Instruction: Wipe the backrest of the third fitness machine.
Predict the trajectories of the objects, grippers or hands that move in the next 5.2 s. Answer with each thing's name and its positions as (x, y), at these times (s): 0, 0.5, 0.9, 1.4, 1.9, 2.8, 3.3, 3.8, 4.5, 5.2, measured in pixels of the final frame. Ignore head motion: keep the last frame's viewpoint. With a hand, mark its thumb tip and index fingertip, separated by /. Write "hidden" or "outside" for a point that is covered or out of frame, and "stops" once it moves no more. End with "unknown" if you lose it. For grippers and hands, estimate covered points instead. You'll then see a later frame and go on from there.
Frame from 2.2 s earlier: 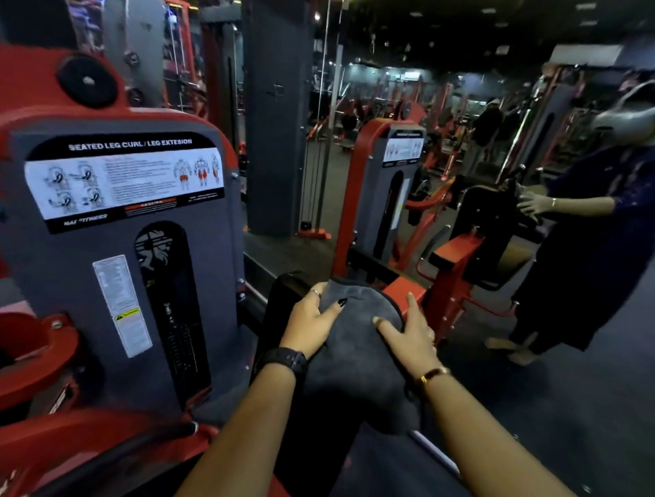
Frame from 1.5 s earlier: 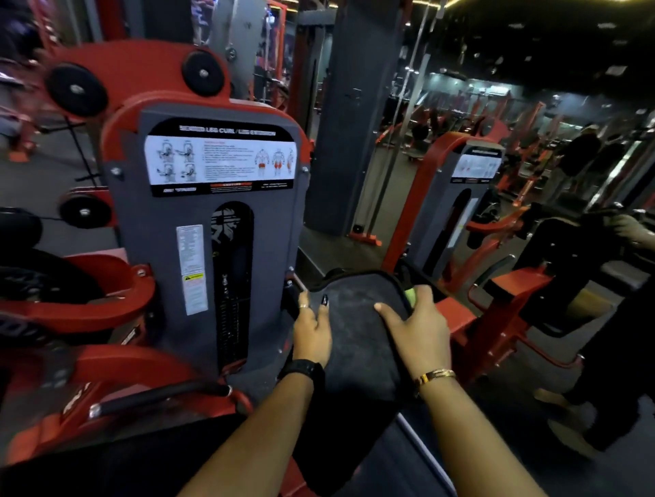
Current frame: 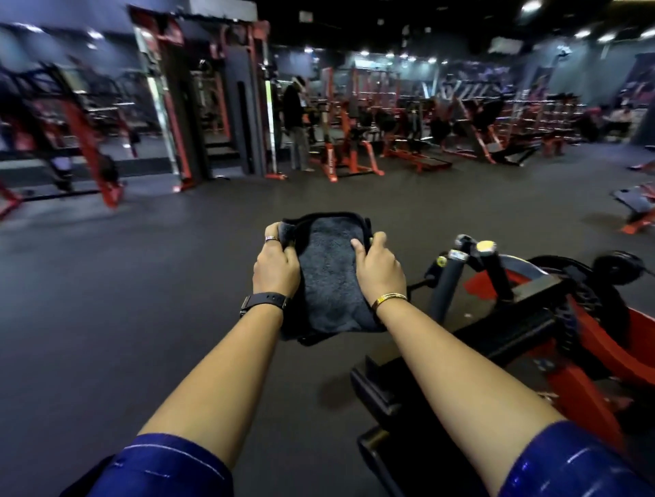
dark grey cleaning cloth: (330, 275) (176, 280) (134, 272) (137, 222) (94, 206) (45, 163) (11, 153) outside outside outside
left hand: (284, 246)/(284, 228) (121, 262)/(117, 246) (80, 254)/(73, 243) (98, 209)/(90, 204) (54, 193)/(47, 190) (14, 152)/(9, 151) outside outside outside outside
right hand: (356, 239)/(374, 242) (194, 245)/(214, 246) (150, 236)/(169, 239) (151, 197)/(160, 200) (103, 183)/(111, 186) (53, 148)/(60, 151) (17, 138)/(22, 140) outside outside outside

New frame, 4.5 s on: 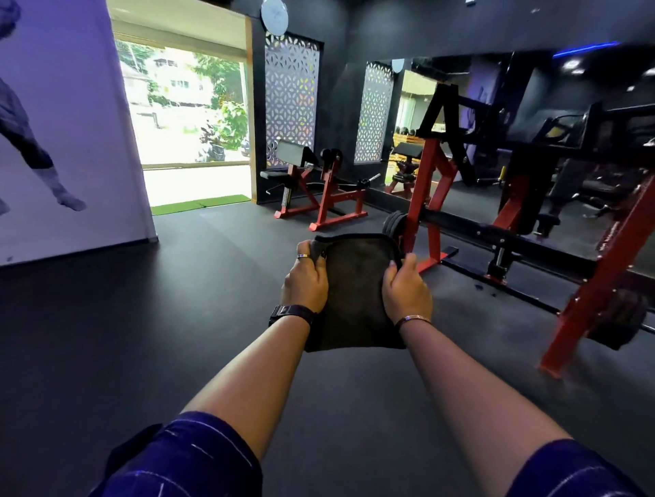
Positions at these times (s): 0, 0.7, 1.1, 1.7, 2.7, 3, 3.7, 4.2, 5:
dark grey cleaning cloth: (355, 292) (326, 194) (325, 172) (318, 157) (347, 145) (355, 144) (387, 144) (406, 147) (449, 150)
left hand: (318, 249)/(313, 240) (308, 177)/(306, 174) (311, 158)/(309, 157) (309, 145)/(308, 143) (341, 137)/(341, 135) (351, 135)/(351, 134) (384, 137)/(384, 136) (404, 140)/(405, 139) (449, 143)/(451, 143)
right hand: (390, 257)/(397, 259) (345, 180)/(349, 183) (338, 159)/(343, 162) (329, 150)/(333, 152) (355, 141)/(358, 143) (364, 140)/(366, 142) (394, 141)/(397, 143) (413, 143)/(415, 145) (455, 148)/(457, 150)

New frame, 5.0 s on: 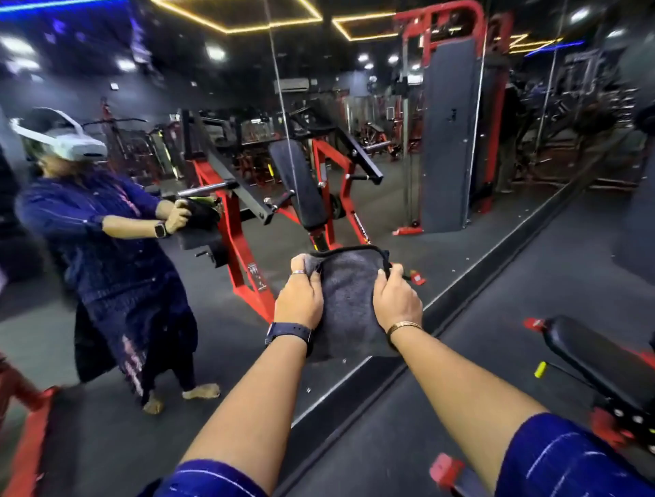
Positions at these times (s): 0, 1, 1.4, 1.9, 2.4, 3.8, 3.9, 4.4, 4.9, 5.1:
dark grey cleaning cloth: (348, 302) (443, 217) (497, 206) (549, 192) (603, 190) outside outside outside outside outside
left hand: (317, 267)/(311, 259) (429, 191)/(428, 189) (483, 181)/(483, 180) (541, 169)/(540, 171) (598, 165)/(601, 163) outside outside outside outside outside
right hand: (383, 269)/(393, 270) (476, 203)/(486, 208) (531, 193)/(543, 198) (581, 183)/(589, 190) (640, 180)/(651, 187) outside outside outside outside outside

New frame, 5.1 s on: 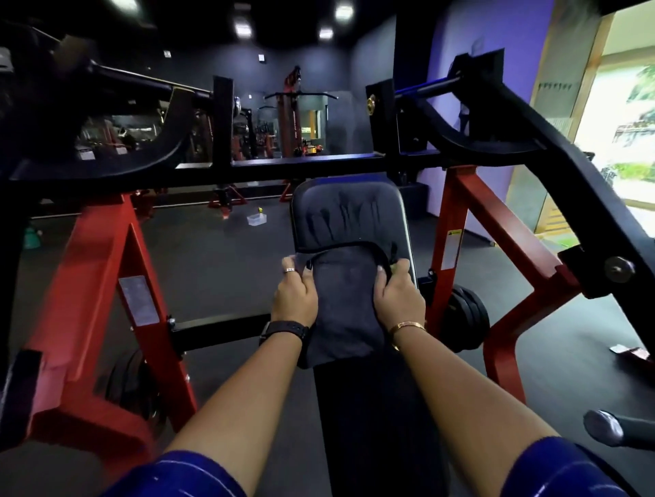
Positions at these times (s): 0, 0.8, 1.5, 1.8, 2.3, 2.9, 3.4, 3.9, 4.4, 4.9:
dark grey cleaning cloth: (346, 302) (347, 241) (349, 243) (349, 222) (353, 227) (356, 224) (341, 214) (357, 208) (383, 241) (375, 216)
left hand: (304, 268)/(297, 261) (312, 205)/(303, 208) (314, 208)/(304, 194) (306, 206)/(300, 190) (307, 208)/(300, 191) (307, 209)/(299, 190) (310, 209)/(297, 192) (316, 212)/(300, 190) (340, 194)/(341, 173) (340, 194)/(339, 181)
right hand: (381, 269)/(394, 274) (379, 205)/(395, 202) (326, 249)/(339, 211) (323, 217)/(338, 185) (332, 219)/(342, 188) (338, 222)/(345, 188) (325, 216)/(320, 184) (335, 207)/(338, 176) (367, 232)/(380, 208) (355, 193)/(366, 172)

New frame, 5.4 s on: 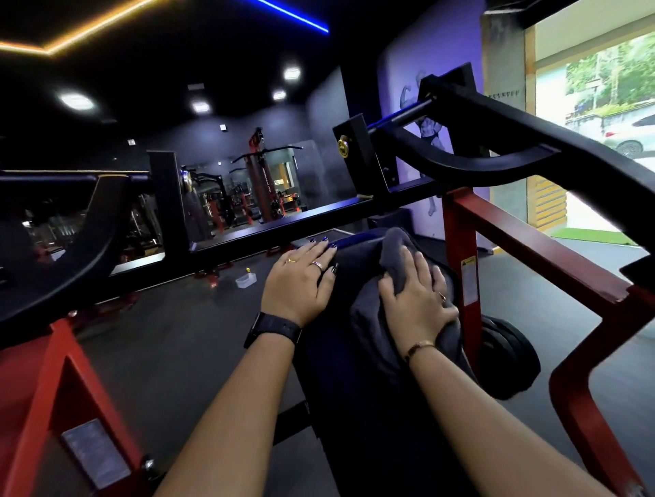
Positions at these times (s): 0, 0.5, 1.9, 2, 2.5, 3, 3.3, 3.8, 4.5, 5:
dark grey cleaning cloth: (403, 304) (370, 356) (425, 325) (426, 350) (396, 454) (397, 367) (428, 443) (436, 433) (423, 351) (449, 406)
left hand: (330, 268)/(331, 249) (328, 266)/(330, 248) (325, 267)/(329, 248) (320, 269)/(325, 250) (309, 317)/(304, 285) (320, 339)/(309, 306) (328, 347)/(310, 311) (344, 359)/(314, 320) stops
right hand: (385, 276)/(404, 247) (321, 352)/(353, 305) (413, 298)/(432, 273) (415, 313)/(434, 288) (350, 454)/(367, 394) (361, 339)/(385, 301) (391, 435)/(417, 388) (422, 380)/(448, 355) (398, 334)/(422, 297) (425, 365)/(441, 330)

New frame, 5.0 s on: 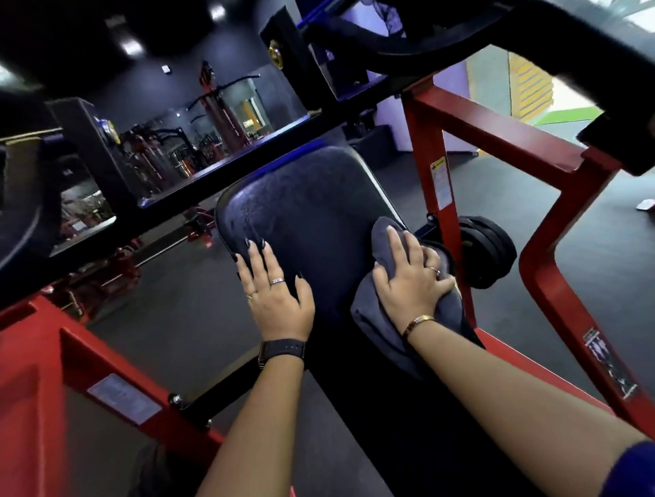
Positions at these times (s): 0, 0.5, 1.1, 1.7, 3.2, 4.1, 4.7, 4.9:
dark grey cleaning cloth: (403, 295) (382, 313) (447, 447) (441, 467) (496, 441) outside outside (464, 476)
left hand: (295, 275)/(263, 245) (288, 274)/(266, 244) (337, 337)/(318, 304) (339, 343)/(324, 314) (372, 385)/(352, 358) (382, 418)/(365, 389) (385, 423)/(370, 394) (389, 429)/(376, 397)
right hand: (378, 264)/(392, 229) (342, 320)/(338, 277) (412, 414)/(422, 374) (396, 466)/(380, 427) (469, 417)/(490, 381) (432, 482)/(440, 439) outside/(440, 459) (430, 448)/(447, 409)

